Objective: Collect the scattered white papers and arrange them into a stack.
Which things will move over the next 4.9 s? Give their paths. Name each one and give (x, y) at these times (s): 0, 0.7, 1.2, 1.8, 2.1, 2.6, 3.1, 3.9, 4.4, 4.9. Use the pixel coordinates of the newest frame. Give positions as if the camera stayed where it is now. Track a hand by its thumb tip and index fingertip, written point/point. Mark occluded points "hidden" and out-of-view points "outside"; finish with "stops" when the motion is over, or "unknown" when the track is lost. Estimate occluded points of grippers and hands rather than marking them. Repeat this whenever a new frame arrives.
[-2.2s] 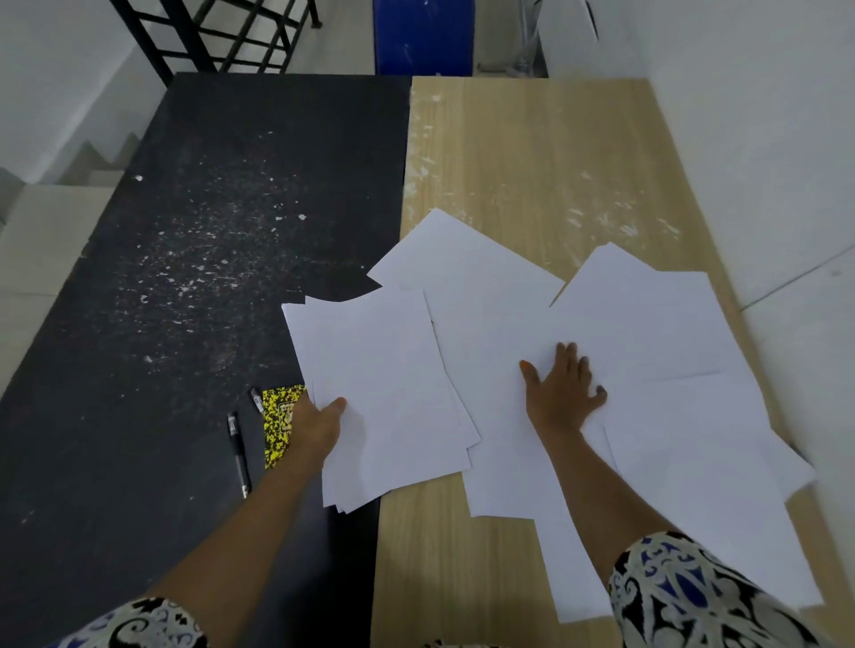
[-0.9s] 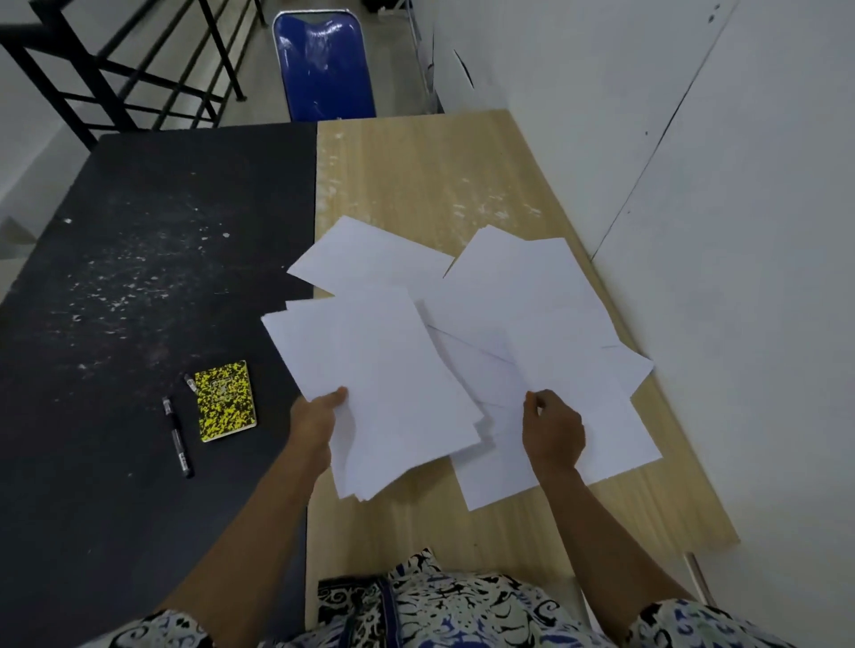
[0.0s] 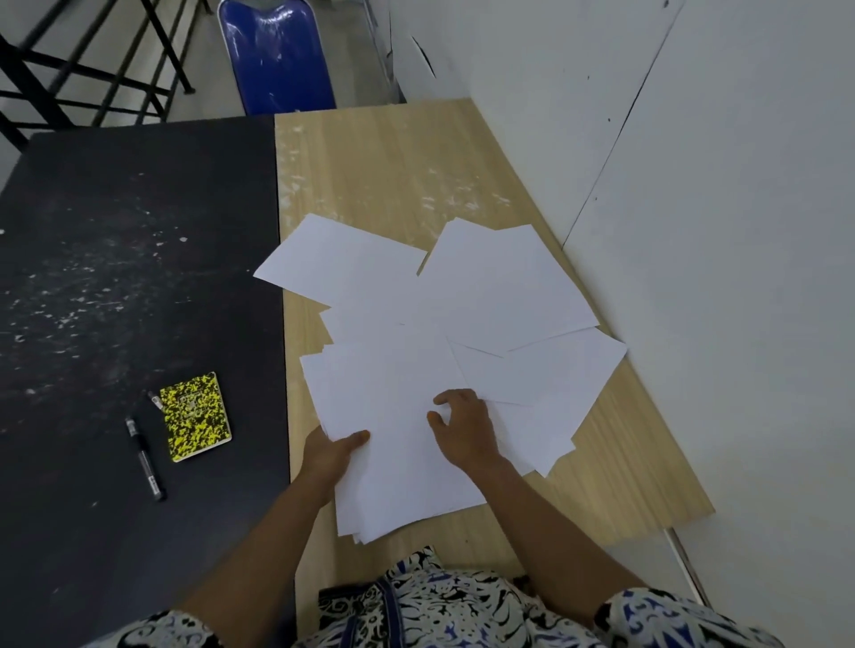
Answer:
stack of white papers: (394, 438) (390, 422) (390, 421) (390, 422) (387, 424) (388, 422) (370, 416) stops
white paper sheet: (521, 290) (521, 290) (511, 305) (478, 324) (424, 384) (399, 417) hidden hidden hidden hidden
white paper sheet: hidden hidden hidden hidden hidden (492, 329) (485, 334) (461, 314) (409, 371) (386, 396)
left hand: (369, 433)/(352, 426) (359, 413)/(345, 410) (358, 413)/(344, 409) (351, 408)/(341, 408) (329, 392)/(339, 405) (361, 415)/(343, 405) (324, 421)/(317, 413) (326, 419)/(319, 414) (279, 396)/(315, 397) (330, 419)/(319, 412)
right hand: (432, 414)/(435, 403) (470, 361)/(494, 332) (496, 375)/(504, 373) (429, 379)/(424, 374) (391, 426)/(394, 455) (385, 433)/(387, 398) (451, 360)/(470, 332) (482, 316)/(482, 329) (396, 461)/(390, 454) (453, 366)/(465, 358)

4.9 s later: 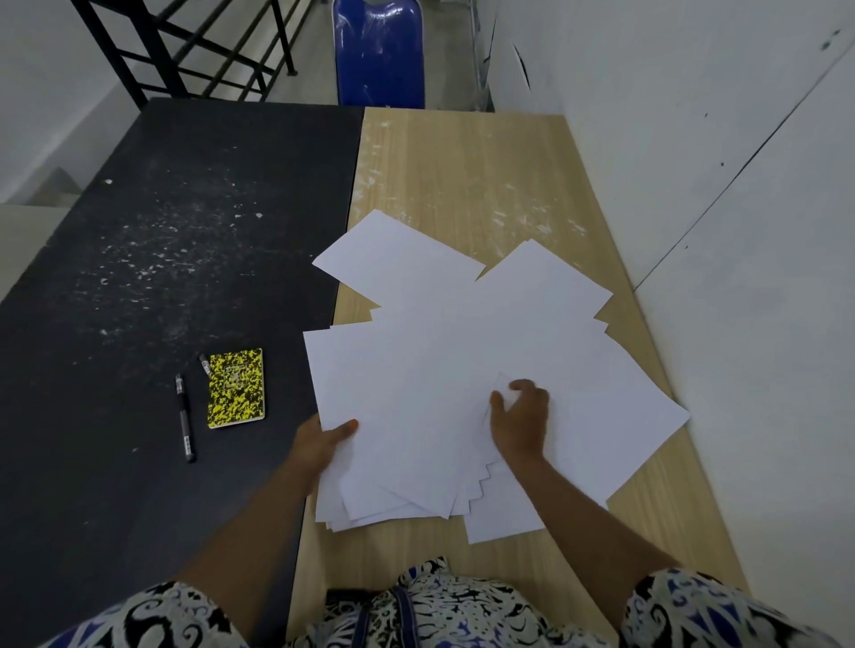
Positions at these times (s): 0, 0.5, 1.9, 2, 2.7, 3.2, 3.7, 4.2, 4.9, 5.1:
stack of white papers: (401, 422) (402, 420) (401, 426) (402, 425) (395, 413) (384, 413) (356, 424) (305, 413) (293, 382) (293, 376)
white paper sheet: (534, 354) (532, 349) (404, 343) (394, 359) (383, 387) (374, 403) hidden hidden hidden hidden
left hand: (360, 422)/(351, 412) (359, 419)/(352, 412) (334, 397)/(347, 401) (311, 391)/(344, 397) (348, 410)/(353, 410) (349, 425)/(348, 412) (304, 438)/(308, 420) (249, 427)/(258, 410) (227, 403)/(240, 386) (225, 402)/(239, 384)
right hand: (494, 394)/(507, 389) (501, 374)/(531, 353) (435, 393)/(438, 391) (438, 406)/(438, 402) (446, 412)/(453, 379) (456, 400)/(474, 379) (460, 379)/(461, 384) (465, 383)/(455, 391) (350, 371)/(365, 355) (433, 334)/(392, 344)

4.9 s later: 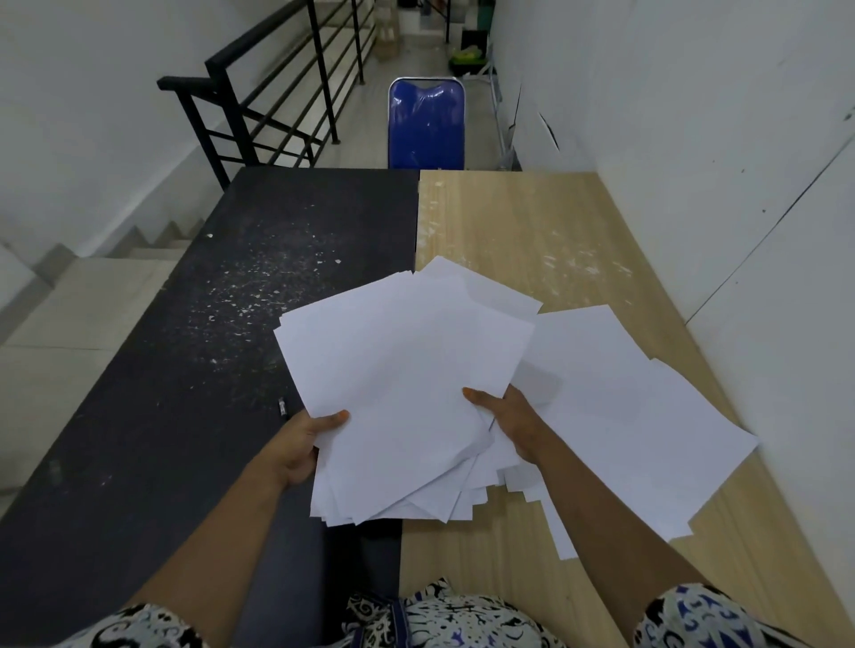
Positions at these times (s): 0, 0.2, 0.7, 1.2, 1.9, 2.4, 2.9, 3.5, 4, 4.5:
stack of white papers: (405, 398) (404, 393) (363, 450) (353, 461) (355, 445) (374, 457) (373, 439) (365, 428) (366, 453) (380, 471)
white paper sheet: hidden hidden (503, 396) (507, 398) (510, 383) (405, 410) (378, 435) hidden hidden hidden
left hand: (349, 416)/(356, 402) (349, 414)/(356, 400) (322, 457)/(320, 452) (305, 473)/(307, 465) (318, 447)/(320, 436) (313, 420)/(333, 428) (343, 442)/(339, 428) (334, 426)/(342, 420) (326, 454)/(329, 449) (334, 479)/(331, 464)
right hand: (461, 386)/(463, 375) (526, 356)/(484, 366) (469, 441)/(486, 416) (471, 443)/(517, 417) (519, 402)/(527, 403) (411, 469)/(413, 450) (435, 443)/(460, 424) (423, 431)/(420, 452) (418, 453)/(428, 450) (422, 475)/(426, 470)

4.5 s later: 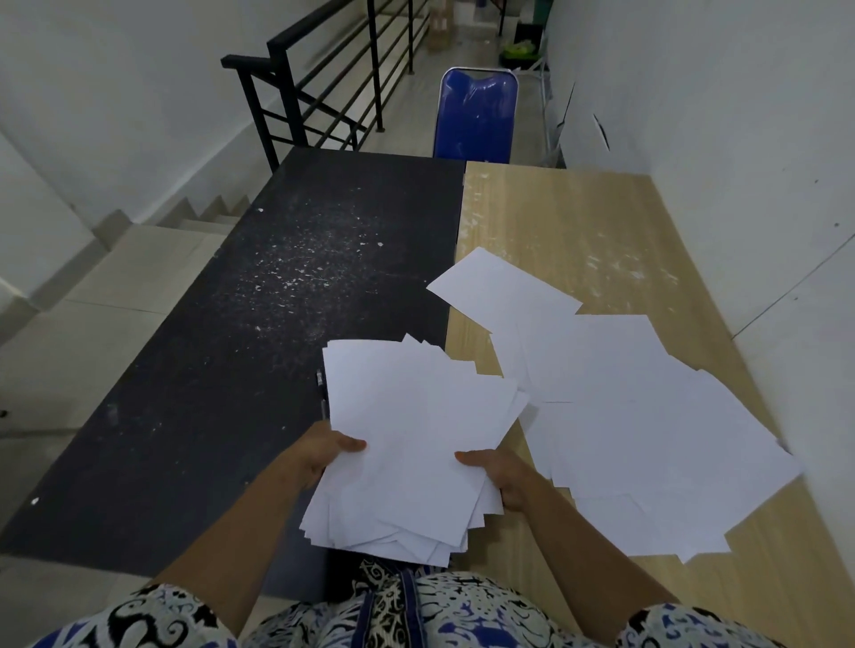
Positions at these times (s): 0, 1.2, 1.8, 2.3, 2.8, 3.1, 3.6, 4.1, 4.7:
stack of white papers: (412, 448) (469, 345) (476, 353) (480, 357) (474, 356) (474, 357) (476, 358) (481, 353) (479, 359)
left hand: (368, 449)/(365, 435) (425, 334)/(418, 308) (447, 309)/(435, 292) (451, 329)/(437, 308) (442, 336)/(421, 309) (435, 340)/(429, 324) (444, 340)/(419, 321) (442, 315)/(430, 299) (426, 304)/(426, 306)
right hand: (452, 457)/(454, 452) (517, 355)/(530, 341) (516, 355)/(532, 338) (517, 364)/(530, 340) (495, 373)/(516, 348) (505, 371)/(514, 356) (499, 378)/(515, 360) (508, 365)/(515, 357) (503, 372)/(521, 354)

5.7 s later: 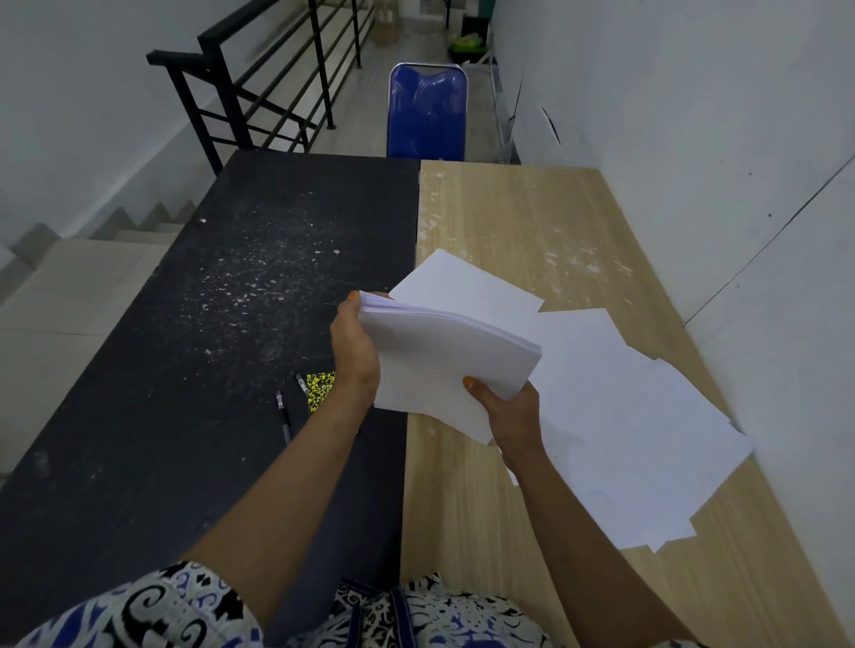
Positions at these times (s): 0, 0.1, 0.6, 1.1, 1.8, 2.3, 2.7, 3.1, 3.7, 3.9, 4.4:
stack of white papers: (445, 366) (445, 366) (448, 366) (454, 367) (425, 404) (426, 414) stops
white paper sheet: hidden hidden hidden hidden (553, 364) (549, 365) (541, 364) (504, 363) (466, 387) (445, 388) (423, 403)
left hand: (355, 295)/(393, 304) (357, 297)/(389, 309) (414, 300)/(374, 291) (422, 330)/(398, 312) (399, 410)/(392, 404) (400, 422)/(391, 419) (399, 421)/(394, 416) (399, 420)/(392, 416) (378, 393)/(380, 407) (392, 413)/(387, 414) (405, 417)/(394, 411)
right hand: (469, 380)/(488, 361) (469, 381)/(491, 359) (468, 387)/(486, 367) (478, 372)/(488, 359) (496, 397)/(523, 384) (497, 400)/(538, 377) (522, 389)/(525, 384) (510, 421)/(503, 394) (479, 452)/(462, 452) (493, 448)/(471, 445) (477, 457)/(452, 444)

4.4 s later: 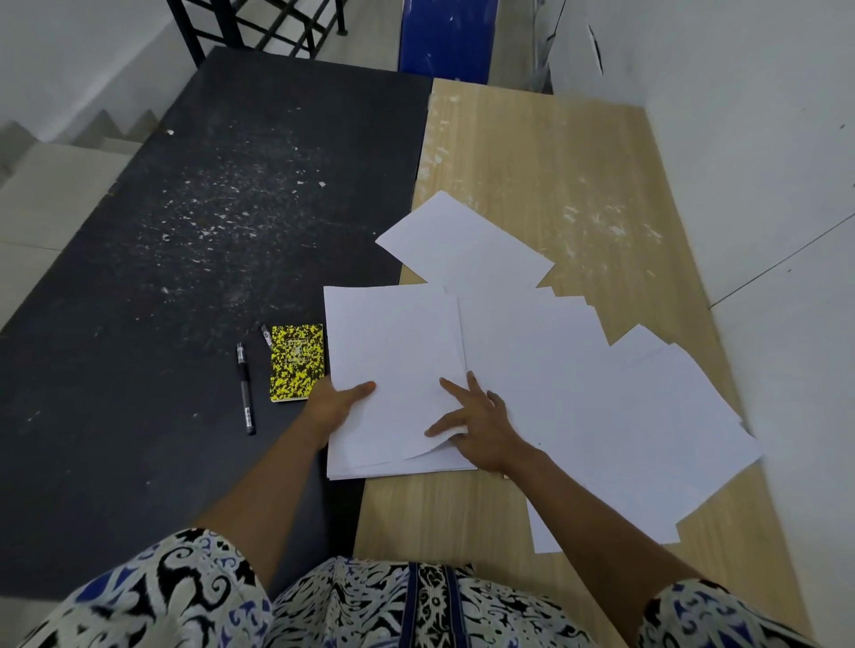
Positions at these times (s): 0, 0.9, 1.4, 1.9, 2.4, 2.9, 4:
stack of white papers: (398, 382) (437, 412) (439, 429) (406, 412) (396, 364) stops
white paper sheet: hidden hidden hidden (502, 376) (502, 376) (502, 375) (523, 403)
white paper sheet: (464, 247) (464, 247) (464, 247) (464, 247) (464, 247) (464, 247) (512, 261)
left hand: (376, 388)/(366, 377) (412, 412)/(402, 400) (416, 431)/(401, 417) (387, 417)/(370, 407) (374, 368)/(356, 360) stops
right hand: (452, 438)/(426, 421) (566, 420)/(609, 409) (581, 459)/(605, 441) (527, 434)/(527, 429) (468, 350)/(499, 314) (473, 321)/(496, 298) (488, 333)/(502, 310)

